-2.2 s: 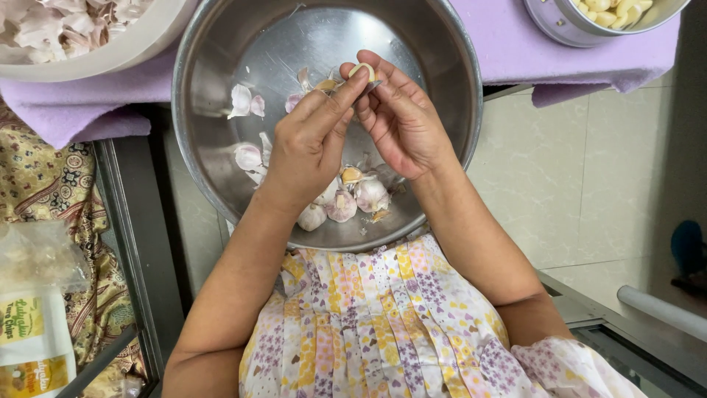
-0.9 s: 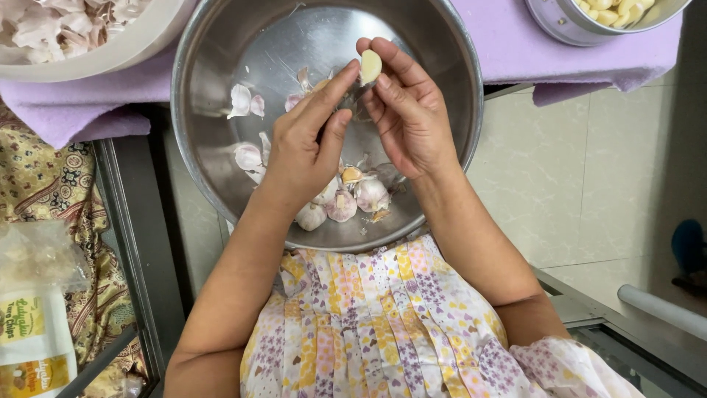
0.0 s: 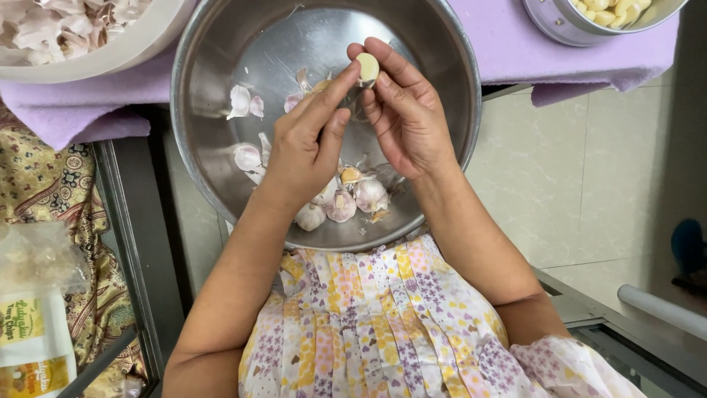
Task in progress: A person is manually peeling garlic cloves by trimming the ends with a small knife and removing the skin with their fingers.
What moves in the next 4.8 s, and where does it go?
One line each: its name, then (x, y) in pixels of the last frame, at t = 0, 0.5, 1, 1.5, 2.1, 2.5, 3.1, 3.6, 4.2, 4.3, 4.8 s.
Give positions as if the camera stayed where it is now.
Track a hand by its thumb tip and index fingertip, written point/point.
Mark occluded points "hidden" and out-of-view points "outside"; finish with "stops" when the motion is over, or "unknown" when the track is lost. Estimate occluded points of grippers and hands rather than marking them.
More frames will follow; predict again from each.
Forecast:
small green-handled knife: (334, 111) (333, 99) (311, 95) (310, 96) (314, 113) (312, 119) (298, 146) (316, 117) (308, 116) (309, 115) (312, 111)
pale garlic clove: (367, 67) (489, 3) hidden hidden hidden hidden hidden hidden hidden hidden hidden
small slender garlic clove: hidden hidden hidden hidden (336, 104) (336, 103) (322, 85) (339, 98) (340, 95) (341, 94) (352, 85)
plump yellowish garlic clove: (350, 175) (350, 175) (350, 175) (348, 147) (346, 105) (350, 108) (371, 92) (368, 96) (374, 101) (373, 100) (380, 96)
left hand: (344, 109)/(356, 68) (338, 102)/(348, 65) (318, 91)/(324, 53) (317, 91)/(318, 53) (342, 116)/(331, 101) (337, 114)/(330, 107) (313, 89)/(310, 81) (340, 105)/(338, 98) (335, 101)/(333, 96) (334, 101)/(332, 97) (330, 101)/(338, 66)
right hand: (376, 82)/(369, 45) (493, 19)/(509, 3) (416, 77)/(408, 70) (355, 166)/(351, 164) (349, 114)/(344, 91) (357, 112)/(348, 91) (382, 90)/(375, 80) (343, 101)/(343, 86) (344, 100)/(340, 86) (346, 97)/(341, 83) (357, 90)/(353, 69)

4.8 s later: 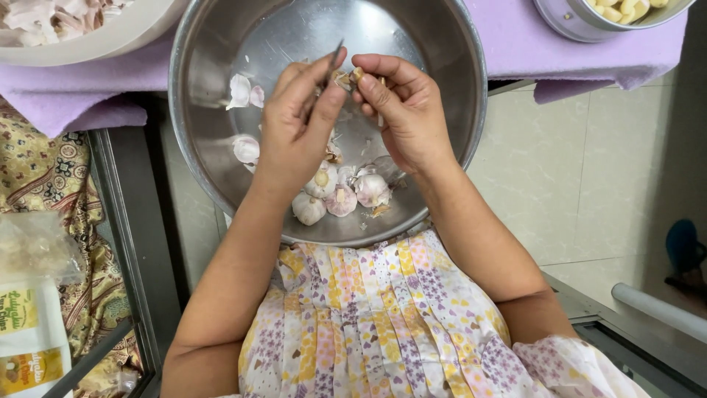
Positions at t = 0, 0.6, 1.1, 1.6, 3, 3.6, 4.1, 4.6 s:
small green-handled knife: (315, 102) (339, 106) (339, 109) (335, 121) (338, 107) (338, 110) (334, 123) (338, 123)
small slender garlic clove: (356, 76) (369, 71) (368, 70) (369, 66) (371, 72) (373, 70) (366, 63) (374, 62)
left hand: (334, 91)/(343, 57) (352, 102)/(362, 61) (346, 98)/(360, 62) (346, 96)/(358, 60) (350, 97)/(364, 61) (350, 99)/(364, 57) (341, 92)/(353, 54) (345, 96)/(358, 56)
right hand: (361, 81)/(357, 60) (371, 79)/(376, 68) (367, 80)/(372, 71) (375, 70)/(369, 52) (378, 73)/(375, 65) (380, 72)/(376, 60) stops

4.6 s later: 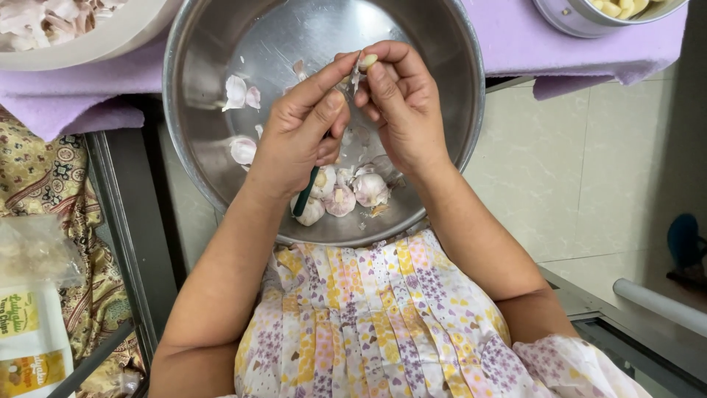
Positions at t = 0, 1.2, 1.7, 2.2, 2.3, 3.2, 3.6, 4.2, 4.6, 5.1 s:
small green-handled knife: (333, 124) (330, 109) (330, 112) (331, 113) (331, 113) (333, 109) (329, 117) (340, 128) (337, 116) (338, 115)
small slender garlic clove: (368, 62) (366, 68) (368, 66) (369, 67) (368, 68) (364, 73) (364, 70) (386, 57) (385, 60) (382, 63)
left hand: (340, 97)/(352, 55) (343, 100)/(356, 63) (340, 97)/(356, 64) (344, 100)/(359, 63) (344, 101)/(359, 64) (344, 102)/(358, 67) (341, 99)/(354, 62) (348, 113)/(370, 80) (351, 106)/(360, 58) (342, 106)/(367, 68)
right hand: (372, 68)/(367, 58) (371, 73)/(364, 49) (375, 69)/(374, 51) (367, 77)/(370, 53) (365, 77)/(369, 56) (366, 72)/(369, 56) (365, 74)/(368, 55) (390, 62)/(385, 41) (389, 64)/(384, 39) (385, 66)/(380, 49)

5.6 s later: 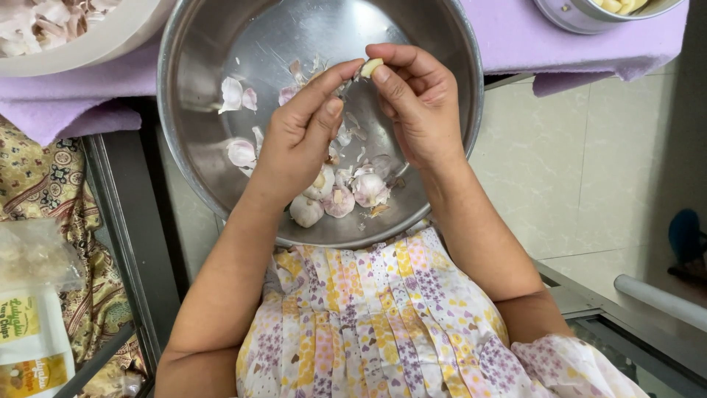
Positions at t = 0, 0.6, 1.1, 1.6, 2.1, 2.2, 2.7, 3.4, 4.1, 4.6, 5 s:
small green-handled knife: (328, 112) (326, 95) (315, 105) (327, 105) (334, 106) (334, 106) (316, 118) (317, 106) (330, 113) stops
plump yellowish garlic clove: hidden hidden (407, 51) (363, 70) (364, 67) (364, 67) (366, 70) (377, 67) (365, 70) stops
left hand: (338, 101)/(355, 63) (328, 90)/(335, 44) (325, 88)/(333, 47) (343, 104)/(352, 55) (340, 103)/(355, 63) (341, 102)/(354, 64) (324, 87)/(330, 45) (329, 93)/(331, 51) (347, 104)/(355, 66) stops
right hand: (376, 72)/(370, 51) outside (409, 59)/(412, 19) (361, 83)/(374, 54) (365, 79)/(382, 64) (366, 79)/(380, 66) (364, 80)/(390, 61) (368, 86)/(383, 52) (361, 83)/(366, 58) stops

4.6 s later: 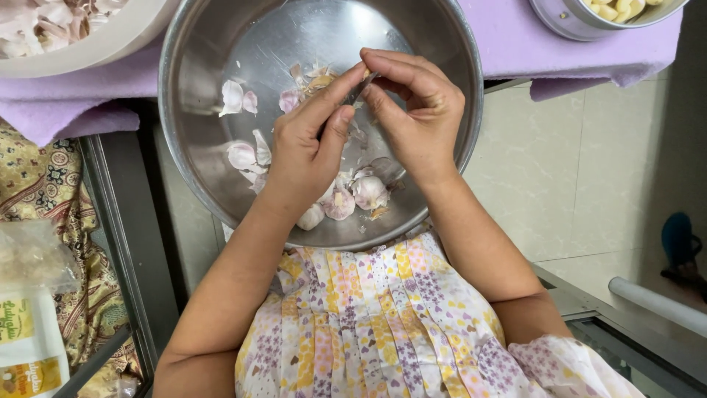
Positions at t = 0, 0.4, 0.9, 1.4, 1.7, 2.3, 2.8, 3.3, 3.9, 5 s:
small green-handled knife: (334, 116) (334, 115) (334, 117) (322, 126) (306, 119) (321, 113) (333, 115) (333, 119) (327, 143) (332, 115)
plump yellowish garlic clove: (367, 74) (366, 74) (366, 74) (365, 75) (386, 67) (371, 72) (369, 76) (373, 74) stops
left hand: (349, 109)/(358, 70) (348, 110)/(357, 72) (350, 110)/(360, 73) (332, 93)/(338, 57) (308, 81)/(307, 42) (336, 100)/(341, 57) (346, 106)/(357, 69) (344, 106)/(360, 71) (337, 106)/(350, 68) (344, 107)/(359, 76)
right hand: (363, 84)/(367, 61) (363, 85)/(366, 62) (364, 86)/(378, 47) (357, 93)/(376, 48) (380, 85)/(393, 51) (376, 79)/(372, 60) (375, 80)/(373, 61) (380, 75)/(383, 54) (372, 89)/(372, 49) (378, 76)/(372, 47)

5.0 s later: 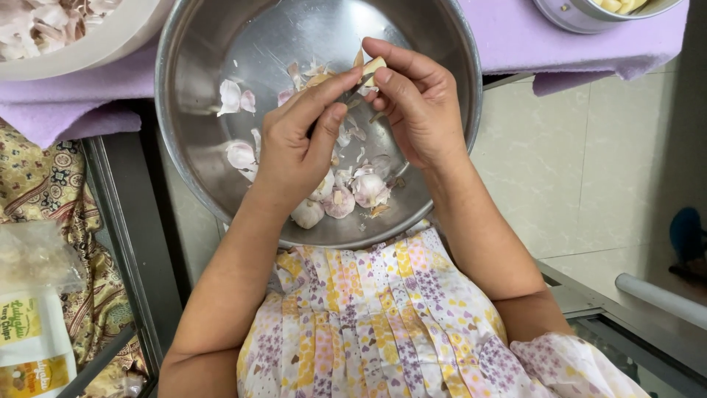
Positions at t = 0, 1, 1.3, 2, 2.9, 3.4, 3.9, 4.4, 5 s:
small green-handled knife: (329, 114) (326, 112) (339, 119) (334, 113) (318, 103) (336, 119) (337, 116) (337, 116) (310, 98)
plump yellowish garlic clove: (373, 71) (386, 59) (376, 70) (371, 74) (370, 85) (374, 78) (374, 81) (375, 73) hidden
left hand: (341, 105)/(355, 74) (340, 108)/(346, 66) (356, 114)/(358, 63) (339, 102)/(351, 64) (323, 99)/(327, 59) (348, 116)/(355, 70) (342, 108)/(358, 76) (348, 112)/(356, 70) (319, 90)/(325, 48)
right hand: (376, 74)/(370, 44) (395, 69)/(395, 27) (386, 76)/(384, 39) (380, 81)/(380, 43) (367, 93)/(378, 41) (372, 90)/(393, 33) (362, 90)/(392, 37) (374, 86)/(400, 23) (488, 2)/outside

